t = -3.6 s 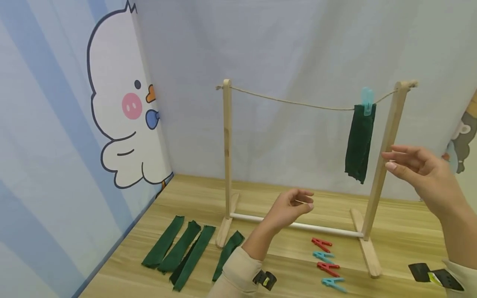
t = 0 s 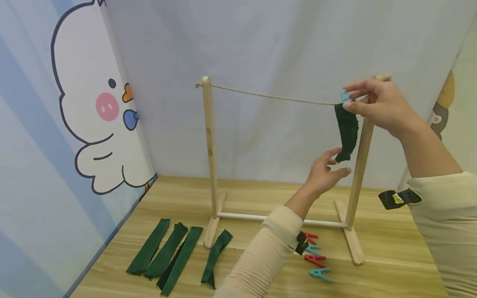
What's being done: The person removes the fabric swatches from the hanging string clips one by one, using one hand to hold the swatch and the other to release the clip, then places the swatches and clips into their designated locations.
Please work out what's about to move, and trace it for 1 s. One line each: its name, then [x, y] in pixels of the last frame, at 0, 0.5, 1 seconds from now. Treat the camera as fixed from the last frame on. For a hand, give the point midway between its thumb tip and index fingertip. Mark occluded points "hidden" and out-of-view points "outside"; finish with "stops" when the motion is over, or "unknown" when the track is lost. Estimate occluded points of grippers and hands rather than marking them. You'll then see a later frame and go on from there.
dark green fabric swatch: [347, 132] [342, 138] [335, 140]
left hand: [336, 158] [328, 162] [325, 170]

